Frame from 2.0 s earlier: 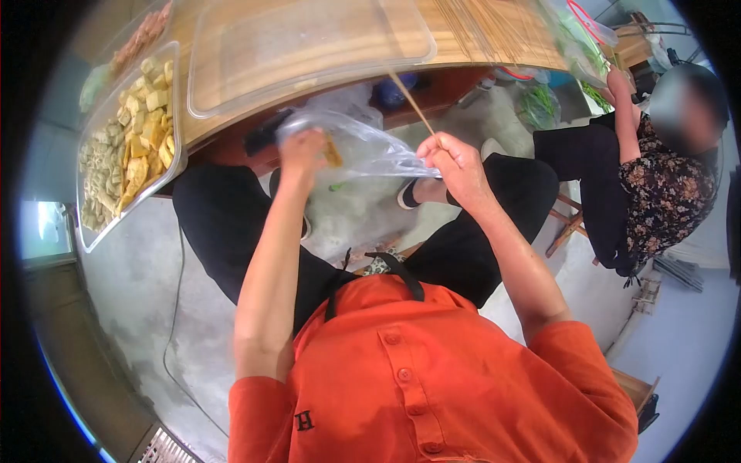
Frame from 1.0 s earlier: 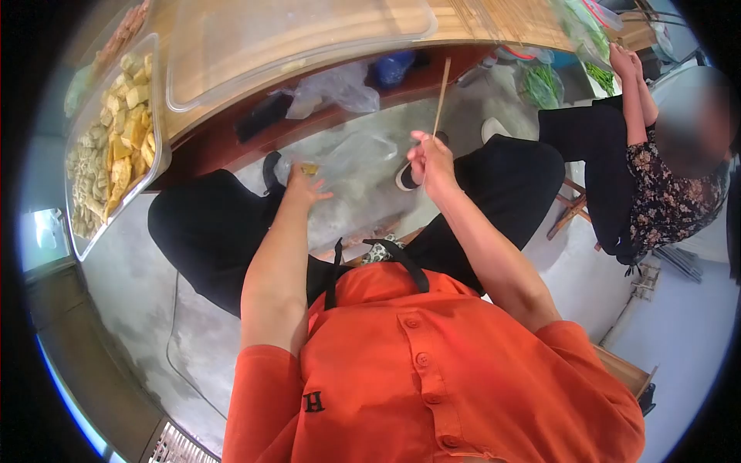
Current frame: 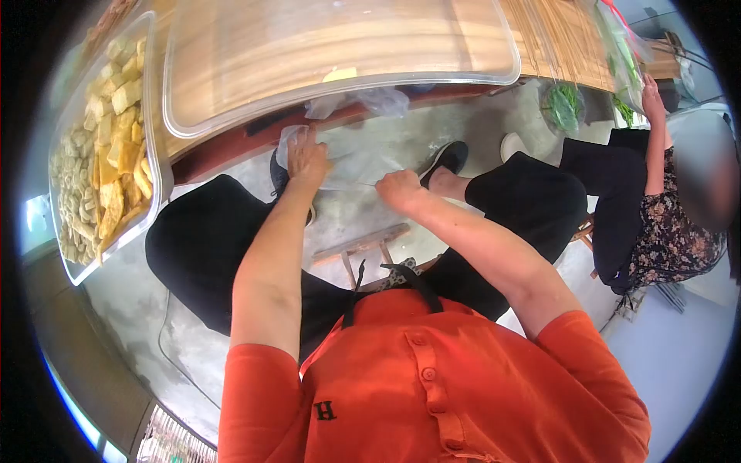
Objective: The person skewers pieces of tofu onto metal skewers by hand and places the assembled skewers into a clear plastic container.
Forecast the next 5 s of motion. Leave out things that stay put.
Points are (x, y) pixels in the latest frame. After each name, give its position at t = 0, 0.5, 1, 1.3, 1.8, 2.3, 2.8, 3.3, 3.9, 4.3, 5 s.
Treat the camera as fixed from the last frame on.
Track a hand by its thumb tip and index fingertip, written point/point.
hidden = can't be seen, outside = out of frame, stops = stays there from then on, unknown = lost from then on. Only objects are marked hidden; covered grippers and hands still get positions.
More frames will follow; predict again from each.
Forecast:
bamboo skewer: hidden hidden hidden hidden hidden (396, 218) (380, 208) (387, 220) (433, 271) (426, 266) (420, 258)
square fried tofu slice: hidden hidden hidden hidden hidden hidden hidden hidden (304, 151) (321, 138) (326, 144)
left hand: (323, 150)/(324, 145) (312, 147)/(311, 144) (306, 131)/(308, 119) (297, 144)/(304, 131) (307, 144)/(310, 133) (150, 268)/(130, 236) (104, 241)/(97, 233) (90, 229)/(84, 216) (298, 173)/(292, 170) (320, 159)/(311, 159) (327, 164)/(323, 164)
right hand: (391, 194)/(389, 193) (378, 187)/(374, 181) (399, 160)/(395, 159) (396, 145)/(391, 144) (414, 169)/(391, 158) (441, 254)/(417, 230) (431, 253)/(406, 223) (435, 261)/(409, 231) (468, 306)/(439, 297) (453, 298)/(425, 281) (437, 282)/(411, 264)

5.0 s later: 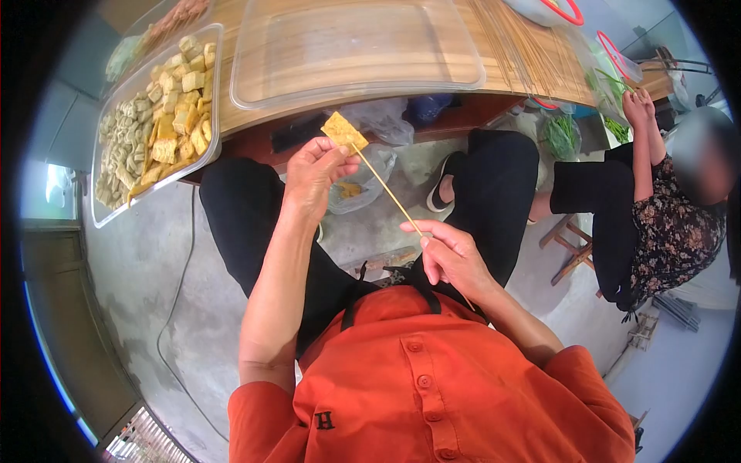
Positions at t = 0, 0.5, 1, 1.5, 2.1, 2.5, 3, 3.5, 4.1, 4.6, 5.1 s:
bamboo skewer: (411, 221) (401, 209) (394, 206) (393, 212) (390, 214) (389, 206) (432, 149) (497, 84) (474, 99) stops
square fried tofu slice: (344, 133) (337, 136) (336, 141) (332, 143) (329, 142) (329, 142) (324, 142) (340, 154) (346, 155) stops
left hand: (344, 148)/(340, 148) (329, 139)/(336, 139) (320, 138)/(331, 138) (316, 138)/(330, 139) (314, 138)/(325, 139) (315, 138)/(325, 140) (310, 140)/(320, 138) (327, 149)/(335, 149) (334, 150)/(341, 151) stops
right hand: (425, 241)/(404, 229) (425, 239)/(408, 222) (423, 238)/(410, 219) (410, 238)/(393, 224) (406, 238)/(386, 222) (411, 228)/(397, 208) (471, 210)/(451, 190) (491, 53)/(489, 45) (517, 55)/(518, 55) (515, 54)/(516, 53) (520, 41)/(521, 45)

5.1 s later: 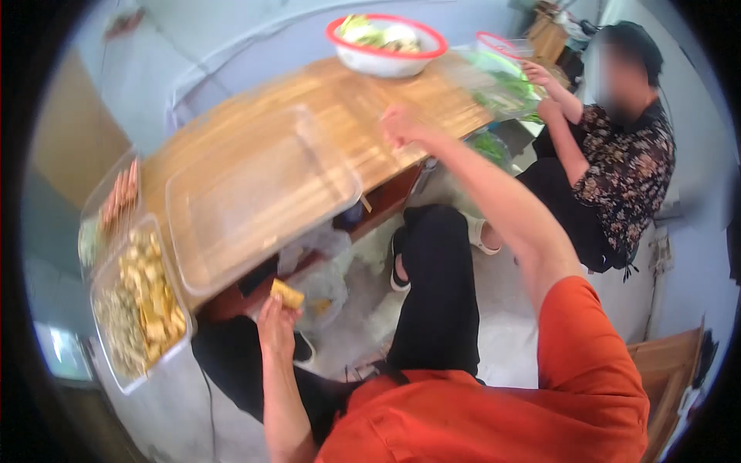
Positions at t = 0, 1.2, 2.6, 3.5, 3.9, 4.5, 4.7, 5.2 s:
square fried tofu slice: (287, 294) (267, 292) (271, 293) (266, 298) (275, 299) (262, 298) (268, 293) (274, 292)
thin metal skewer: hidden (354, 326) (347, 335) (341, 279) (338, 286) (330, 296) (342, 313) (372, 338)
left hand: (277, 296)/(283, 291) (260, 296)/(264, 292) (271, 298)/(278, 300) (256, 304)/(261, 296) (265, 305)/(272, 292) (254, 302)/(261, 291) (263, 298)/(266, 292) (277, 301)/(276, 293)
right hand: (381, 124)/(384, 127) (380, 334)/(377, 335) (329, 328)/(323, 329) (371, 275)/(363, 271) (368, 294)/(355, 290) (307, 295)/(297, 291) (315, 307)/(303, 301) (327, 323)/(306, 303)

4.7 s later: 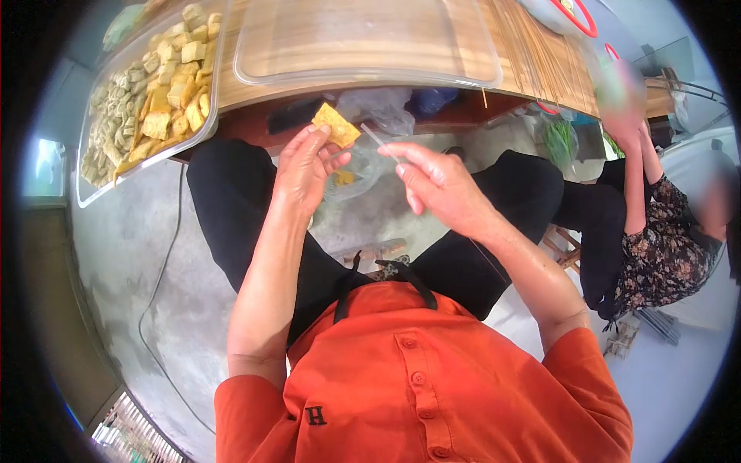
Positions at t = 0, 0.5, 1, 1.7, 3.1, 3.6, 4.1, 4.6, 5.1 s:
square fried tofu slice: (336, 126) (343, 129) (346, 129) (344, 130) (368, 146) (357, 145) (354, 143) stops
thin metal skewer: (431, 193) (438, 239) (428, 222) (419, 220) (425, 231) (419, 233) (405, 225) (403, 218) (396, 202)
left hand: (327, 129)/(332, 125) (341, 141)/(344, 132) (344, 139)/(346, 127) (343, 140)/(346, 128) (347, 141)/(357, 143) (343, 142)/(347, 141) (338, 137)/(348, 138) (340, 140)/(344, 143) (331, 136)/(336, 145)
right hand: (405, 169)/(386, 155) (399, 195)/(386, 160) (396, 188)/(379, 163) (388, 183)/(372, 161) (385, 183)/(381, 177) (382, 185)/(379, 176) (375, 180)/(374, 178) (375, 174)/(373, 176) (386, 188)/(377, 189)

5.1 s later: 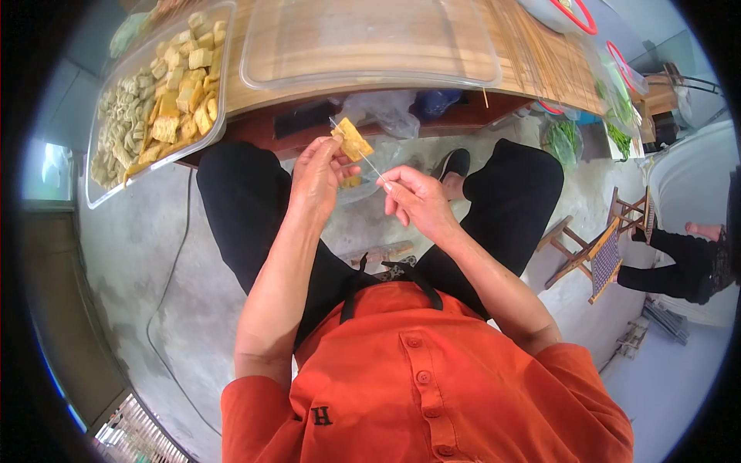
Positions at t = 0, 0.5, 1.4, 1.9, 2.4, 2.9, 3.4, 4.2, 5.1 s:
square fried tofu slice: (352, 140) (354, 139) (374, 129) (376, 137) (380, 134) (388, 129) (381, 139) (388, 145) (391, 147)
thin metal skewer: (399, 199) (398, 196) (411, 183) (412, 192) (416, 189) (433, 187) (429, 198) stops
long fried tofu slice: hidden hidden hidden hidden (157, 70) (327, 71) (330, 88) (340, 86) (358, 96)
left hand: (334, 136)/(340, 146) (352, 146)/(355, 143) (366, 168)/(368, 159) (187, 101)/(175, 94) (145, 75)/(152, 68) (328, 71)/(326, 59) (332, 79)/(335, 56) (341, 100)/(354, 83) (353, 111)/(352, 112)
right hand: (389, 186)/(381, 187) (389, 188)/(380, 189) (405, 180)/(395, 178) (413, 191)/(402, 190) (418, 189)/(406, 188) (435, 191)/(419, 190) (427, 196)/(413, 196) (431, 201)/(417, 201) (424, 202)/(413, 203)

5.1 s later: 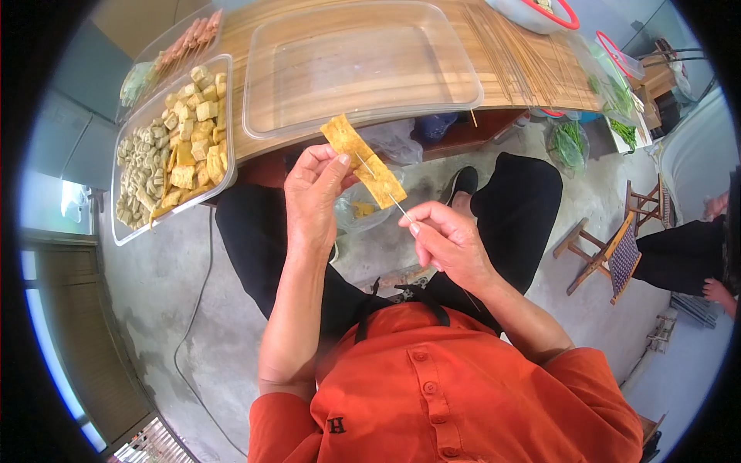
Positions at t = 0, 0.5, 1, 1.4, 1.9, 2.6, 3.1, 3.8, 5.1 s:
square fried tofu slice: (380, 182) (381, 185) (387, 191) (378, 187) (371, 181) (365, 177) (353, 177) (357, 151) (353, 106)
thin metal skewer: (419, 228) (417, 228) (422, 228) (414, 229) (409, 226) (404, 225) (397, 228) (409, 210) (387, 170)
long fried tofu slice: (345, 139) (341, 146) (352, 154) (341, 152) (335, 145) (330, 139) (318, 138) (323, 120) (336, 75)
left hand: (342, 154)/(342, 154) (325, 148)/(337, 153) (336, 155)/(345, 161) (334, 157)/(342, 154) (355, 165)/(353, 157) (339, 154)/(352, 161) (328, 153)/(342, 160) (317, 155)/(334, 153) (387, 173)/(387, 174)
right hand: (414, 228)/(404, 230) (414, 226)/(404, 226) (412, 221)/(403, 221) (412, 228)/(402, 225) (411, 229)/(401, 225) (405, 227)/(396, 225) (400, 234)/(389, 228) (417, 227)/(409, 222) (398, 200)/(392, 196)

